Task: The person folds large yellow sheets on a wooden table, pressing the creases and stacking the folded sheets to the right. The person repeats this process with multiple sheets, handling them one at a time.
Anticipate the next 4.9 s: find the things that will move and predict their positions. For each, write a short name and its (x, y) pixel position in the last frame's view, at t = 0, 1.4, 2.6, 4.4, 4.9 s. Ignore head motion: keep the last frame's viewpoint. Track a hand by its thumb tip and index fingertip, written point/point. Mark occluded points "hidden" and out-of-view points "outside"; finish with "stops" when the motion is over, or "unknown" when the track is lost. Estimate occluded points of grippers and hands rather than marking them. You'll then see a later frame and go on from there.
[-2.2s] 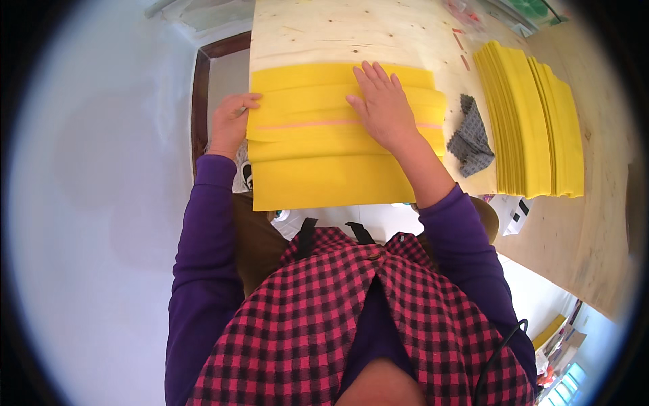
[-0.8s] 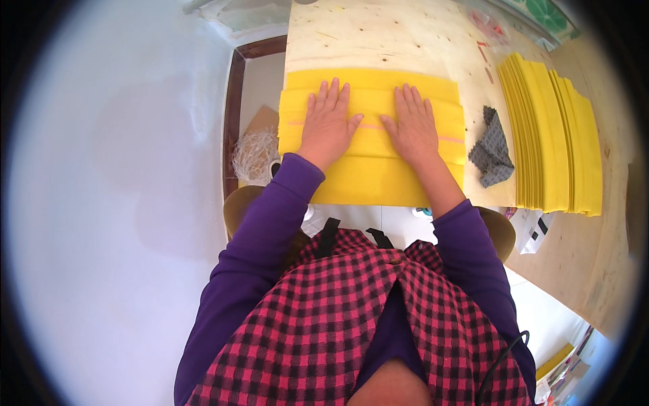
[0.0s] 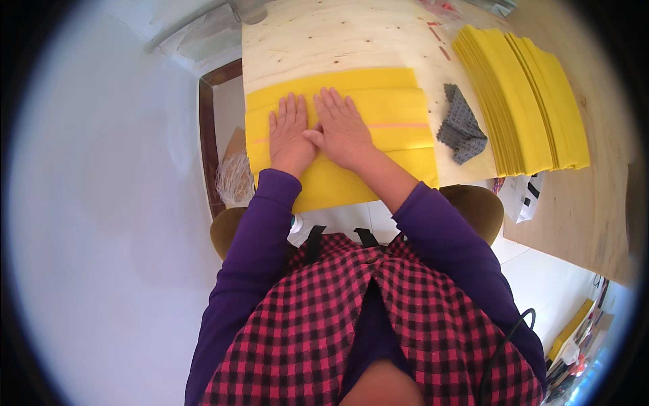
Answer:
folded yellow sheet with pink stripe: (343, 129) (338, 126) (339, 126) (376, 167) (414, 177)
right hand: (306, 131)/(320, 95) (373, 106)/(396, 83) (353, 109)/(371, 82) (424, 151)/(422, 146) (460, 197)/(457, 188)

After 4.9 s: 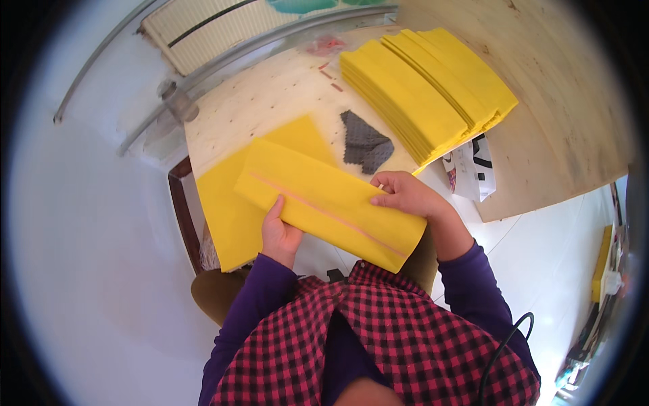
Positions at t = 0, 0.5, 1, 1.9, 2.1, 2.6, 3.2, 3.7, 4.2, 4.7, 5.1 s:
folded yellow sheet with pink stripe: (330, 203) (365, 153) (408, 94) (409, 101) (408, 100) (410, 100) (405, 97) (407, 95) (405, 88) stops
left hand: (279, 194)/(284, 184) (317, 133)/(322, 125) (365, 61)/(366, 59) (361, 62)/(356, 54) (363, 60)/(357, 51) (358, 61)/(340, 46) (356, 67)/(351, 70) (355, 65)/(349, 69) (320, 81)/(318, 83) (203, 200)/(204, 197) (213, 250)/(213, 247)
right hand: (373, 202)/(371, 196) (430, 198)/(430, 193) (455, 120)/(463, 111) (451, 118)/(459, 109) (450, 118)/(458, 108) (455, 120)/(460, 112) (457, 124)/(459, 114) (457, 131)/(460, 122) (464, 128)/(478, 113) (432, 138)/(434, 118) (347, 187)/(343, 177)

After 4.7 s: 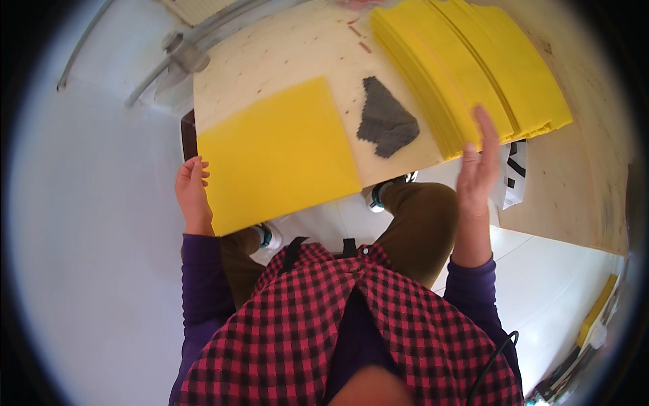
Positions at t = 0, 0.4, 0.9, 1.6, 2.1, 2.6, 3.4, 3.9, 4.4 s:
left hand: (198, 162)/(201, 158) (209, 210)/(209, 206) (213, 172)/(212, 167) (213, 177)/(214, 167) (212, 178)/(213, 170) (219, 182)/(221, 175) (220, 183)/(222, 176) (216, 192)/(216, 182) (221, 215)/(213, 205)
right hand: (465, 138)/(474, 114) (353, 168)/(351, 155) (334, 115)/(335, 108) (335, 131)/(337, 121) (332, 131)/(334, 120) (329, 140)/(331, 129) (327, 143)/(328, 130) (338, 141)/(340, 127) (358, 139)/(371, 134)

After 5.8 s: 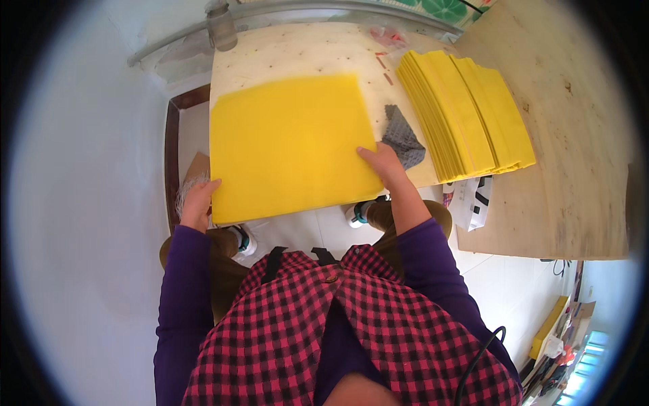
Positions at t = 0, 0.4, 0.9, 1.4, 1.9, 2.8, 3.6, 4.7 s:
stack of flat yellow sheets: (291, 145) (292, 146) (290, 144) (291, 145) (289, 143) (279, 137) stops
left hand: (217, 179)/(223, 181) (219, 182)/(223, 182) (223, 181)/(227, 180) (219, 166)/(224, 168) (220, 167)/(225, 168) (204, 176)/(198, 163) (217, 190)/(218, 176) (217, 191)/(217, 180)
right hand: (359, 147)/(359, 151) (359, 147)/(361, 152) (362, 145)/(362, 150) (364, 140)/(363, 149) (361, 138)/(360, 136) (366, 140)/(368, 132) (368, 159)/(368, 146) (369, 152)/(370, 146)

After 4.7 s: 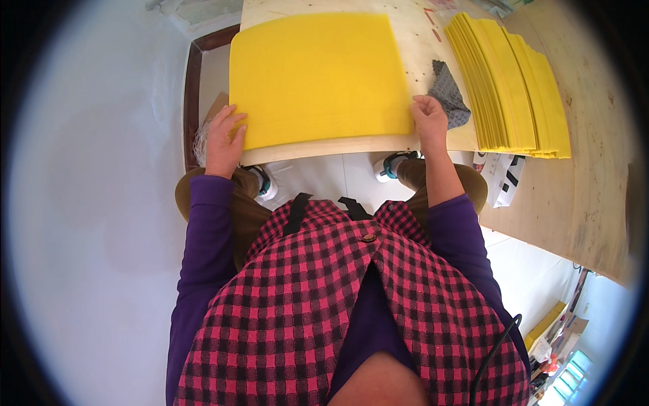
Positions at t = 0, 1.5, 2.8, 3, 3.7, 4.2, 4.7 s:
left hand: (241, 128)/(243, 116) (365, 106)/(377, 92) (380, 120)/(385, 95) (382, 120)/(385, 96) (385, 121)/(387, 96) stops
right hand: (411, 104)/(413, 99) (424, 114)/(423, 107) (419, 122)/(417, 120) (436, 125)/(436, 119) (435, 115)/(435, 119) (406, 127)/(412, 120) (407, 130)/(410, 120)

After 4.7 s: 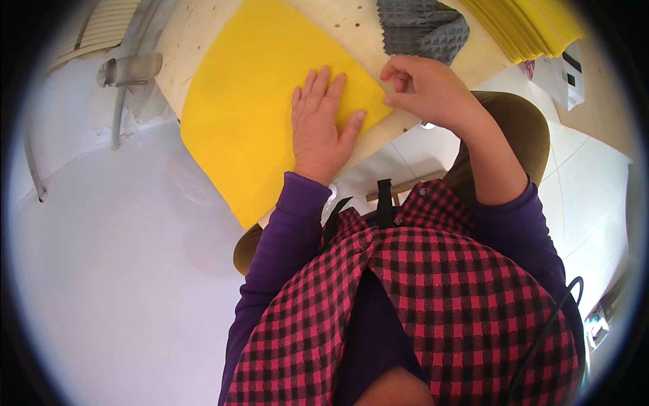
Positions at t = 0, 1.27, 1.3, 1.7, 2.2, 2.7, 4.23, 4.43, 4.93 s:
left hand: (361, 113)/(340, 77) (363, 115)/(342, 77) (363, 115)/(342, 77) (356, 108)/(337, 72) (336, 100)/(330, 73) (328, 99)/(313, 74) (333, 101)/(326, 73) (334, 101)/(328, 75) (340, 102)/(334, 74)
right hand: (393, 99)/(391, 80) (381, 87)/(376, 66) (380, 87)/(374, 68) (366, 83)/(362, 77) (433, 57)/(428, 42) (404, 49)/(406, 42) (367, 84)/(370, 76) (368, 84)/(369, 76) (366, 79)/(367, 74)

